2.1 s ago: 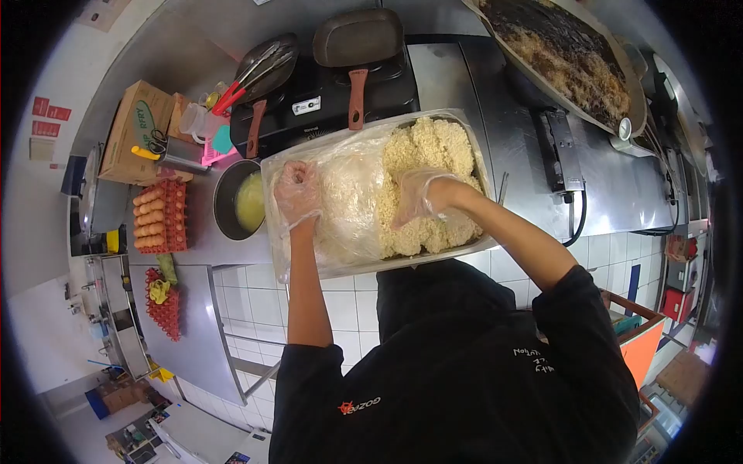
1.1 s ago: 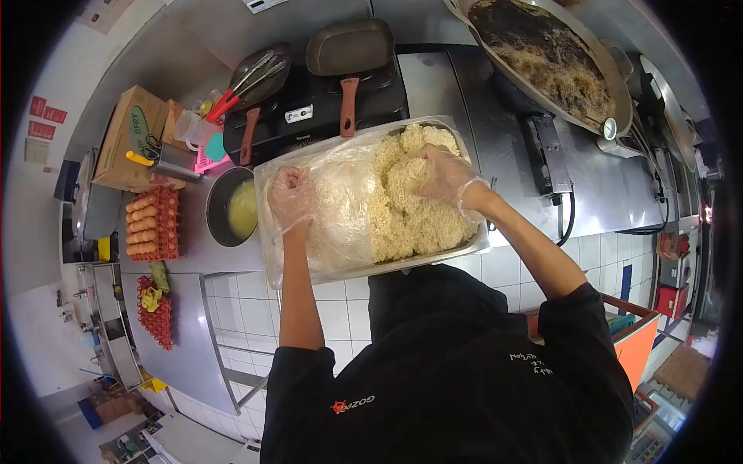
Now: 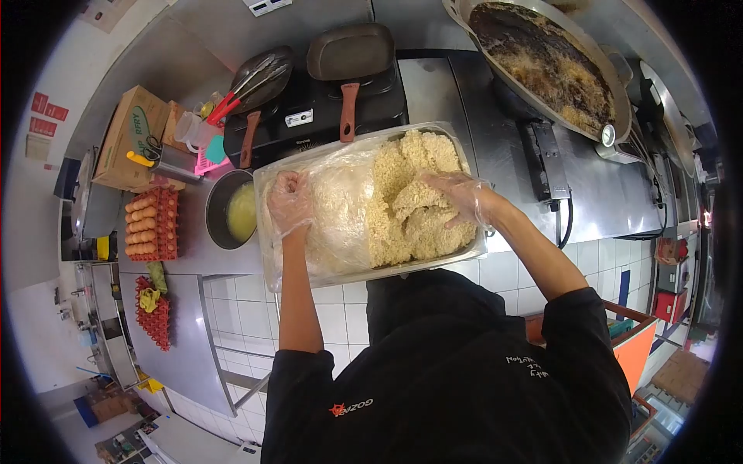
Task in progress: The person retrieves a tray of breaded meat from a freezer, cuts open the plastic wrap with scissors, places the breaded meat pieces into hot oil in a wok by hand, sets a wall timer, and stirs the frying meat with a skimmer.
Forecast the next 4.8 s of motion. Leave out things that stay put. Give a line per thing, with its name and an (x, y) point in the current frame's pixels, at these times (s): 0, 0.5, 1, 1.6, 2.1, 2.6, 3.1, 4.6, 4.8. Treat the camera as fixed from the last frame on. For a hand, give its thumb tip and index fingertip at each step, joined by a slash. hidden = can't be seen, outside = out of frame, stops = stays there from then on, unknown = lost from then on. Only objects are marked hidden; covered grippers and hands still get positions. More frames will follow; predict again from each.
handful of breaded meat: (418, 197) (425, 192) (507, 89) (504, 20) (493, 23) hidden hidden hidden hidden
handful of breaded meat: hidden hidden hidden hidden hidden (436, 167) (429, 165) (420, 164) (418, 162)
right hand: (424, 176)/(427, 179) (431, 186)/(437, 177) (543, 62)/(515, 68) (491, 4)/(495, 4) outside (438, 152)/(408, 148) (447, 153)/(418, 139) (443, 190)/(438, 176) (425, 167)/(424, 146)

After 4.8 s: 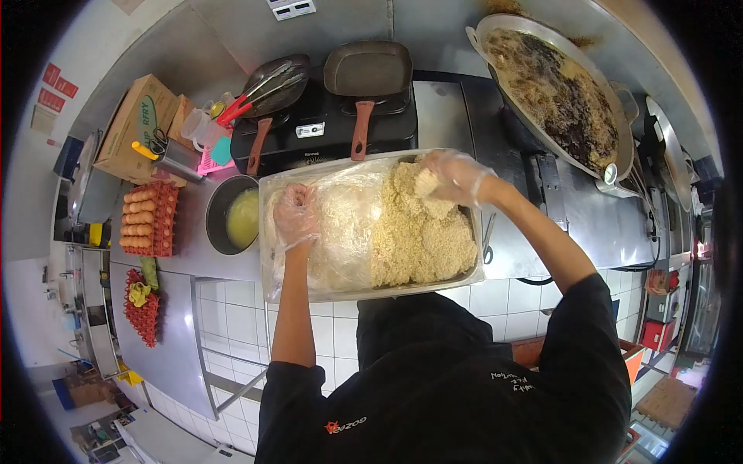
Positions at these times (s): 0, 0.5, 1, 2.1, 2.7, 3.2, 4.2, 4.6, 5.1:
handful of breaded meat: (427, 188) (418, 199) (521, 130) (580, 115) hidden hidden hidden hidden hidden
left hand: (313, 191)/(308, 196) (313, 192)/(307, 197) (314, 191)/(306, 195) (313, 193)/(303, 194) (467, 336)/(482, 326) (461, 360)/(477, 350) (320, 191)/(309, 197) (319, 177)/(303, 182) (308, 179)/(296, 187)
right hand: (434, 194)/(434, 173) (431, 224)/(419, 198) (536, 131)/(531, 108) (577, 105)/(577, 103) (395, 238)/(402, 227) (367, 224)/(373, 210) (367, 222)/(370, 206) (356, 225)/(360, 212) (380, 227)/(383, 191)

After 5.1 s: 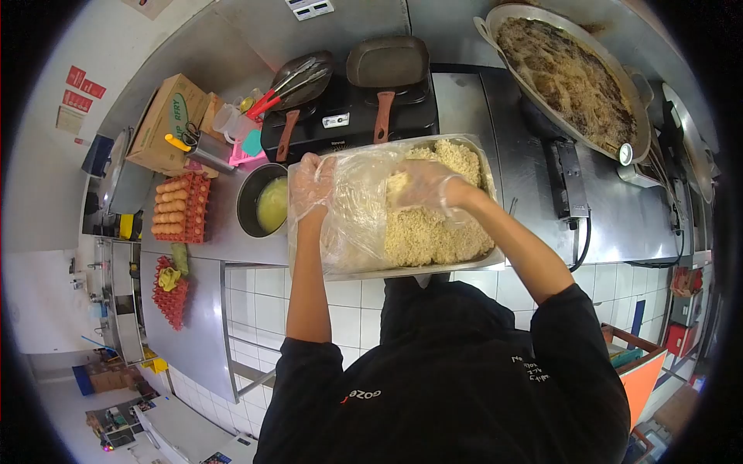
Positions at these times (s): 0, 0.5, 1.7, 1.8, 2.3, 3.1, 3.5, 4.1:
handful of breaded meat: (402, 186) (435, 166) (402, 214) (401, 208) (398, 203) (427, 198) (510, 141) (527, 57)
right hand: (399, 204)/(403, 172) (428, 188)/(428, 165) (403, 233)/(406, 191) (398, 227)/(406, 193) (396, 210)/(396, 186) (437, 187)/(454, 185) (536, 116)/(516, 124) (526, 43)/(539, 52)

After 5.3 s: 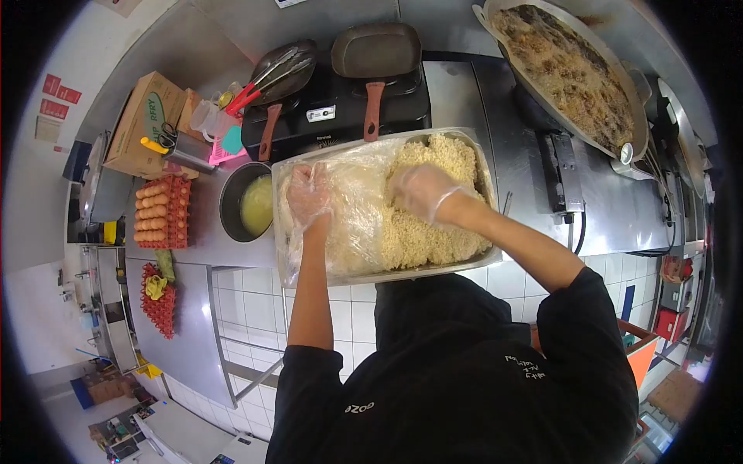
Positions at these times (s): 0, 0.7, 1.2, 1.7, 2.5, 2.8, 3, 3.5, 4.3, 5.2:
handful of breaded meat: hidden (382, 224) (421, 191) (416, 193) (410, 198) (448, 180) (460, 161) (562, 37) hidden hidden
left hand: (323, 167)/(312, 177) (321, 165)/(311, 177) (322, 164)/(310, 176) (322, 166)/(312, 177) (323, 164)/(314, 177) (323, 165)/(315, 177) (321, 166)/(313, 178) (322, 165)/(314, 178) (323, 166)/(314, 176) (335, 156)/(320, 171)
right hand: (403, 204)/(408, 187) (372, 228)/(384, 208) (416, 203)/(425, 170) (417, 205)/(425, 171) (410, 218)/(415, 184) (452, 174)/(448, 163) (472, 150)/(456, 142) (572, 28)/(566, 33) (469, 10)/(468, 3) (369, 197)/(381, 191)

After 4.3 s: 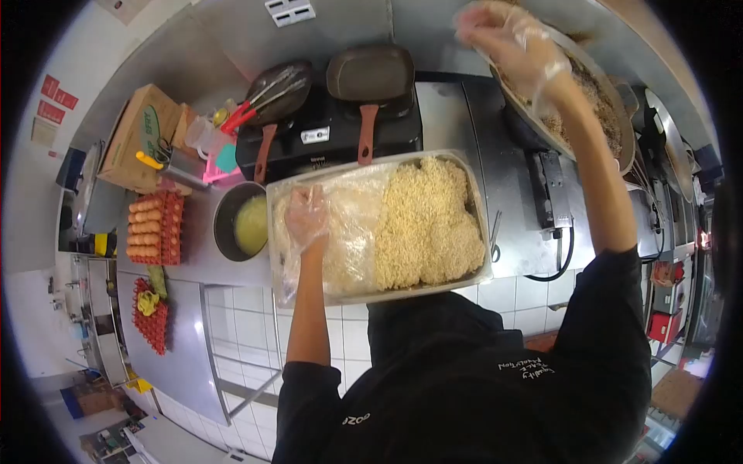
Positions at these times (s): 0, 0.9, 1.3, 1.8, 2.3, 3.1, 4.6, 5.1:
handful of breaded meat: hidden hidden (387, 215) (441, 232) (440, 237) (452, 226) (455, 237) (466, 241)
left hand: (319, 189)/(309, 199) (332, 181)/(318, 195) (351, 182)/(334, 194) (329, 192)/(318, 204) stops
right hand: (466, 39)/(464, 31) (363, 220)/(375, 213) (387, 224)/(395, 218) (447, 254)/(452, 224) (440, 250)/(445, 232) (463, 235)/(464, 225) (455, 236)/(461, 223) (475, 233)/(479, 215)

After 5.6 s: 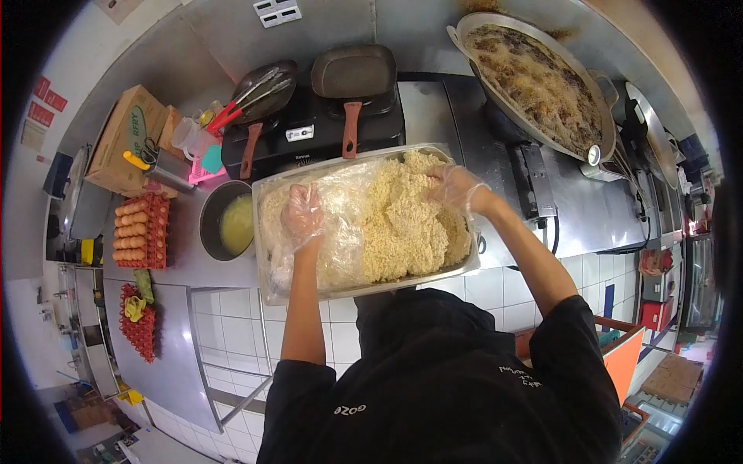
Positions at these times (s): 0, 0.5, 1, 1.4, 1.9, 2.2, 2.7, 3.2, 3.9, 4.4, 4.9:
clear plastic wrap: (329, 227) (330, 228) (328, 221) (332, 216) (329, 216) (324, 221) (323, 226) (332, 225) (355, 217) (323, 221) (331, 226)
handful of breaded meat: (416, 209) (415, 218) (478, 146) (581, 59) (558, 83) stops
left hand: (315, 189)/(305, 199) (315, 188)/(305, 198) (316, 185)/(305, 199) (316, 186)/(306, 202) (318, 189)/(310, 201) (318, 192)/(306, 200) (303, 181)/(293, 196) (332, 179)/(317, 185) (369, 180)/(352, 188) (308, 171)/(292, 185) (321, 190)/(312, 199)
right hand: (426, 193)/(425, 168) (414, 223)/(411, 195) (492, 156)/(491, 133) (574, 75)/(582, 65) (572, 80)/(574, 78) (585, 53)/(585, 50) (385, 201)/(385, 194) (359, 210)/(365, 194) (334, 192)/(338, 179) (402, 199)/(412, 173) (413, 211)/(411, 184)

